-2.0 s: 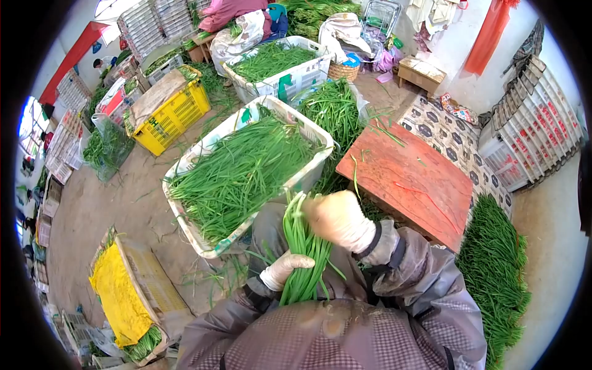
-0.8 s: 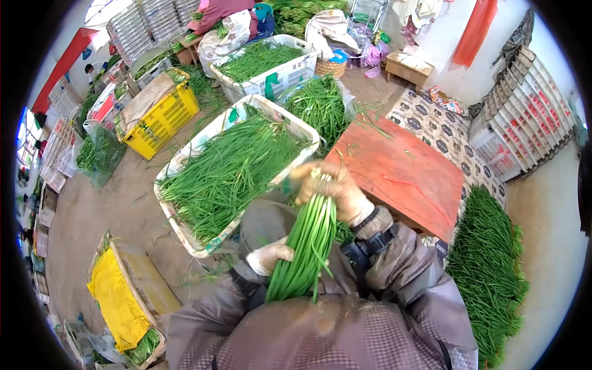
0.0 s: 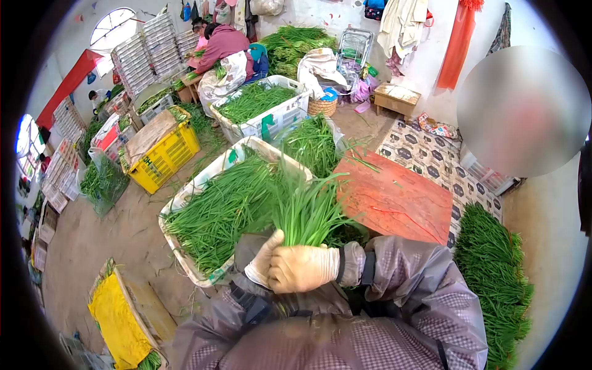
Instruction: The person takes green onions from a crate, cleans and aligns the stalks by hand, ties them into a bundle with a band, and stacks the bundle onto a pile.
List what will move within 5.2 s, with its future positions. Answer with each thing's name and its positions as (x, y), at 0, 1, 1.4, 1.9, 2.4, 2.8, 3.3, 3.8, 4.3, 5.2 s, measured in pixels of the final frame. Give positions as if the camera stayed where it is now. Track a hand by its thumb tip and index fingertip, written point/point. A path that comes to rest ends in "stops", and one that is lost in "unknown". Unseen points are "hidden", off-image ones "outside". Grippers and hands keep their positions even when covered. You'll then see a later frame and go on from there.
bunch of green onions: (303, 227) (356, 157) (438, 134) (419, 166) (423, 194) (414, 205) (416, 198) stops
left hand: (285, 237)/(314, 244) (363, 208)/(359, 180) (436, 184)/(425, 138) (427, 184)/(428, 170) (438, 194)/(428, 184) (422, 205)/(410, 199) (409, 196)/(397, 185) (344, 174)/(340, 172) (220, 193)/(219, 191) (247, 211)/(239, 210)
right hand: (282, 285)/(279, 278) (336, 198)/(355, 169) (430, 149)/(433, 136) (417, 174)/(422, 164) (428, 177)/(422, 178) (423, 194)/(423, 198) (441, 199)/(440, 203) (444, 213)/(443, 220) (384, 201)/(380, 197) (269, 218)/(271, 210)

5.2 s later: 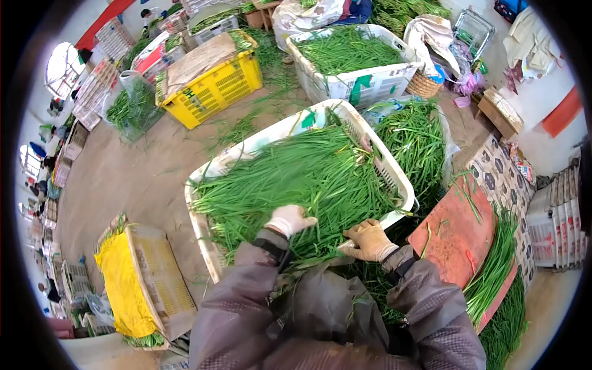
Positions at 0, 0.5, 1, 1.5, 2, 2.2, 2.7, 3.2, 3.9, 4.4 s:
thick bunch of green onions: hidden (319, 154) (322, 152) (316, 141) (318, 140) (325, 146) (327, 150) (328, 156) (327, 163) (322, 166)
left hand: (314, 222)/(301, 212) (314, 161)/(298, 133) (314, 158)/(302, 139) (306, 149)/(300, 139) (312, 155)/(312, 142) (319, 159)/(313, 147) (315, 131)/(310, 138) (313, 143)/(315, 141) (309, 151)/(315, 147) (322, 188)/(309, 136)
right hand: (344, 251)/(348, 234) (343, 251)/(346, 229) (343, 252)/(347, 229) (343, 251)/(346, 227) (329, 149)/(344, 136) (342, 139)/(339, 137) (348, 147)/(345, 145) (346, 147)/(342, 145) (338, 174)/(352, 133) (313, 188)/(330, 129)

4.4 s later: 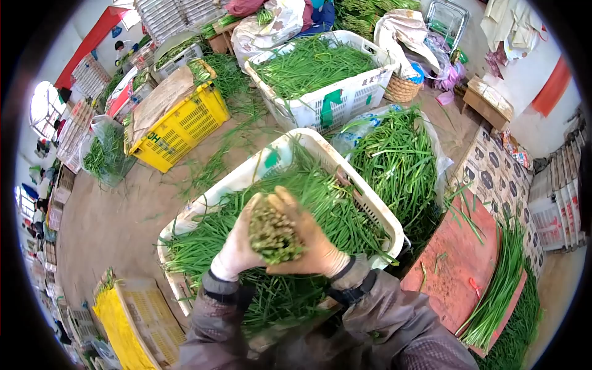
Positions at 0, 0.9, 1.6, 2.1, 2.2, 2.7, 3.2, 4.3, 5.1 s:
thick bunch of green onions: (276, 236) (236, 275) (237, 285) (215, 357) (226, 364) outside outside (455, 354) hidden
left hand: (284, 256)/(259, 196) (252, 272)/(251, 241) (226, 303)/(267, 305) (224, 361)/(235, 353) (231, 368)/(243, 364) outside outside outside/(405, 359) unknown
right hand: (268, 266)/(275, 193) (235, 298)/(218, 274) (246, 293)/(238, 281) outside outside outside unknown

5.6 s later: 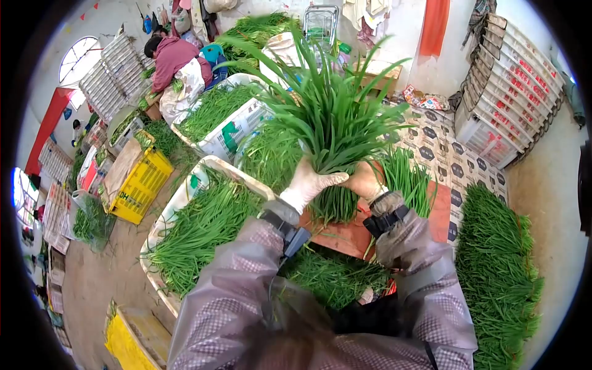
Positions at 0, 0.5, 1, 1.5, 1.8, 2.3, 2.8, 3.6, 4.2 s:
thick bunch of green onions: (333, 153) (289, 165) (219, 261) (184, 281) (172, 285) (185, 282) (192, 280) (185, 298) (186, 303)
left hand: (343, 176)/(329, 147) (303, 185)/(291, 164) (226, 276)/(185, 233) (180, 287)/(180, 265) (169, 294)/(173, 266) (143, 283)/(147, 276) (150, 286)/(152, 280) (145, 293)/(148, 289) (141, 307)/(136, 295)
right hand: (329, 180)/(329, 162) (289, 200)/(288, 164) (229, 292)/(216, 255) (187, 300)/(189, 279) (183, 303)/(182, 284) (289, 270)/(290, 275) (288, 290)/(284, 283) (225, 291)/(231, 278) (299, 298)/(301, 293)

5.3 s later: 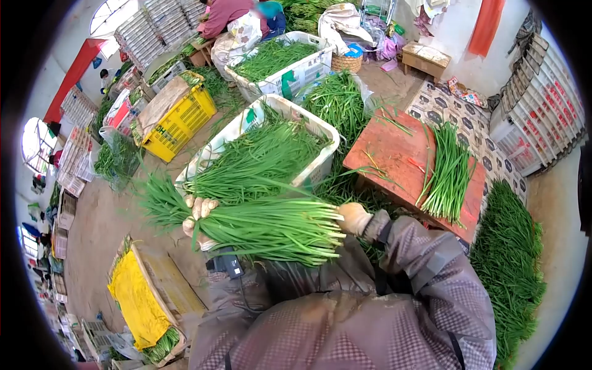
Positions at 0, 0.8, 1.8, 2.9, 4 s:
thick bunch of green onions: (252, 225) (246, 223) (250, 216) (249, 215) (252, 208)
left hand: (192, 220)/(188, 204) (191, 215)/(191, 201) (195, 208)/(199, 200) (198, 211)/(202, 203) (200, 212)/(205, 208)
right hand: (337, 223)/(339, 221) (310, 191)/(307, 196) (325, 201)/(317, 193) (310, 187)/(308, 177) (340, 204)/(336, 198)

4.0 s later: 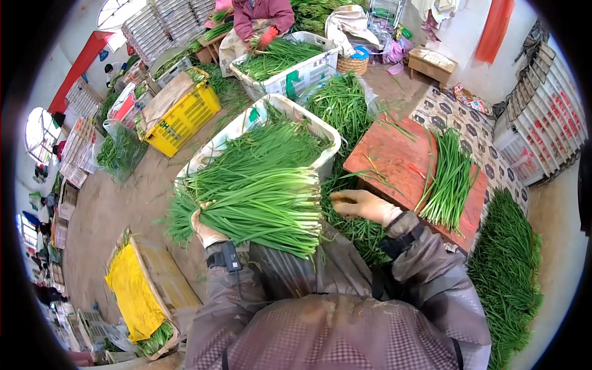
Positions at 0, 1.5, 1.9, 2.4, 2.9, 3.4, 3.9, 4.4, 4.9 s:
thick bunch of green onions: (250, 207) (247, 208) (247, 207) (247, 201) (247, 198) (250, 198) (250, 196) (252, 197) (255, 196)
right hand: (336, 208)/(333, 201) (301, 200)/(299, 188) (351, 193)/(352, 198) (368, 184)/(360, 192) (359, 210)/(354, 213) (341, 231)/(347, 229) (305, 220)/(304, 230) (349, 239)/(350, 216) (301, 251)/(302, 249)

